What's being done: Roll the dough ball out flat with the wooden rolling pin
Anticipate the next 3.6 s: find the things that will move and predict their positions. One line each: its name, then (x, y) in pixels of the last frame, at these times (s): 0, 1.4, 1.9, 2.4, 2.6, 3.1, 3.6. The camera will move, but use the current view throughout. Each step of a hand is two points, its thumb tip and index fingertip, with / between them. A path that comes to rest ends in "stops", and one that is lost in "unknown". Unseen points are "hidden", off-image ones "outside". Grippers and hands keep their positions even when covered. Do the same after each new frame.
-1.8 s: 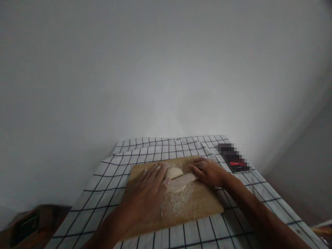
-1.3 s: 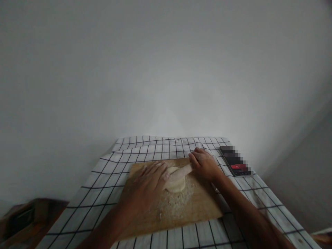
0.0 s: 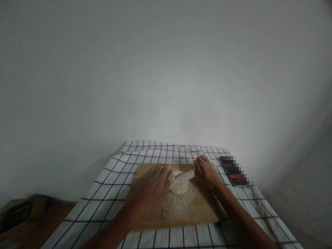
wooden rolling pin: (179, 179) (174, 173) (176, 175) (173, 173) (173, 174) (170, 172) hidden
left hand: (167, 182)/(172, 175) (166, 174)/(169, 164) unknown

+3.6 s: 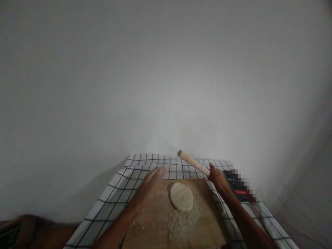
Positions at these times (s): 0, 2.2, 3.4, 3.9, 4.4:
wooden rolling pin: hidden (198, 159) (197, 163) (192, 160) (190, 160)
piece of pale dough: (182, 196) (172, 208) (171, 198) (175, 197) (187, 198)
left hand: (163, 173)/(170, 173) (179, 220)/(181, 204) (167, 191)/(164, 194) (181, 191)/(174, 196) (196, 191)/(187, 193)

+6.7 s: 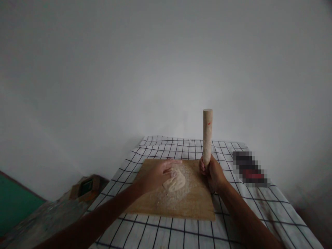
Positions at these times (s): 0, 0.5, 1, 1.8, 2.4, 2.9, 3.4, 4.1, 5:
wooden rolling pin: (207, 140) (208, 140) (210, 140) (211, 139) (197, 146) (179, 180) (179, 182) (179, 186) (180, 194)
piece of pale dough: (174, 181) (174, 181) (175, 181) (160, 172) (173, 180) stops
left hand: (178, 174)/(182, 164) (192, 181)/(194, 161) (184, 169)/(188, 160) (160, 170)/(165, 163) (142, 155)/(147, 147) (163, 174)/(167, 164) (169, 173)/(173, 161) (167, 178)/(173, 166) (168, 184)/(174, 169)
right hand: (204, 156)/(203, 165) (204, 156)/(204, 166) (204, 156)/(205, 165) (205, 154)/(206, 165) (208, 151)/(207, 167) (196, 164)/(204, 179) (197, 172)/(198, 178) (200, 180)/(200, 185) (199, 189)/(202, 198)

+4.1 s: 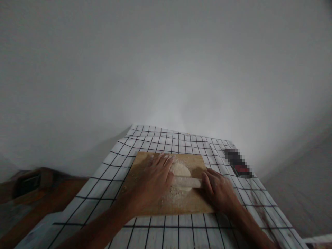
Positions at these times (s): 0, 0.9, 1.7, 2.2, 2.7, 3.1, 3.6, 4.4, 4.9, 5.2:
wooden rolling pin: (183, 181) (185, 190) (183, 179) (179, 184) (183, 176) (181, 175) (188, 173) (190, 164) stops
left hand: (170, 173)/(175, 161) (171, 180)/(177, 164) (168, 171)/(173, 159) (171, 170)/(173, 159) (164, 179)/(173, 170) (164, 166)/(169, 163) (157, 166)/(159, 158) (181, 158)/(183, 152) (174, 158)/(180, 148) (175, 159)/(182, 151)
right hand: (204, 175)/(201, 180) (206, 184)/(206, 192) (204, 167)/(206, 177) (199, 165)/(202, 173) (199, 161)/(203, 171) (198, 157)/(201, 165) (204, 154)/(203, 160) (207, 152)/(201, 149) (210, 160)/(202, 158) (209, 159)/(203, 152)

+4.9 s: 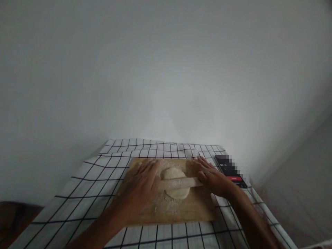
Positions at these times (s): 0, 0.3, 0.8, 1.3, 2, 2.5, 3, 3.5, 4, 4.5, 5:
wooden rolling pin: (178, 183) (177, 183) (180, 193) (174, 181) (174, 181) (176, 194) (175, 180) (176, 195) (174, 179) (176, 197) (173, 179)
left hand: (156, 177)/(163, 164) (156, 178)/(165, 166) (166, 207)/(173, 184) (164, 185)/(168, 169) (168, 182)/(169, 168) (170, 199)/(173, 176) (166, 180)/(166, 166) (169, 195)/(172, 174) (167, 180)/(166, 167) (171, 195)/(172, 174) (165, 178)/(166, 167)
right hand: (198, 174)/(191, 171) (198, 172)/(191, 164) (201, 189)/(190, 185) (195, 156)/(189, 155) (191, 164)/(186, 162) (201, 190)/(193, 181) (190, 162)/(185, 160) (202, 197)/(194, 186) (186, 159)/(181, 159) (200, 205)/(193, 185) (185, 155)/(182, 158)

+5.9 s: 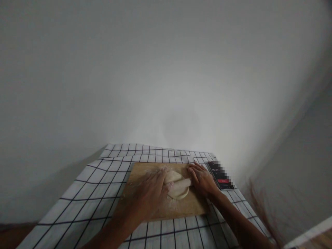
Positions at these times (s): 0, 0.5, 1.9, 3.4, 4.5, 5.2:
wooden rolling pin: (175, 185) (173, 179) (172, 176) (173, 178) (171, 179) (175, 189)
left hand: (168, 184)/(167, 170) (168, 181)/(166, 169) (168, 180)/(167, 169) (167, 180)/(163, 168) (163, 180)/(166, 176) (169, 188)/(170, 172)

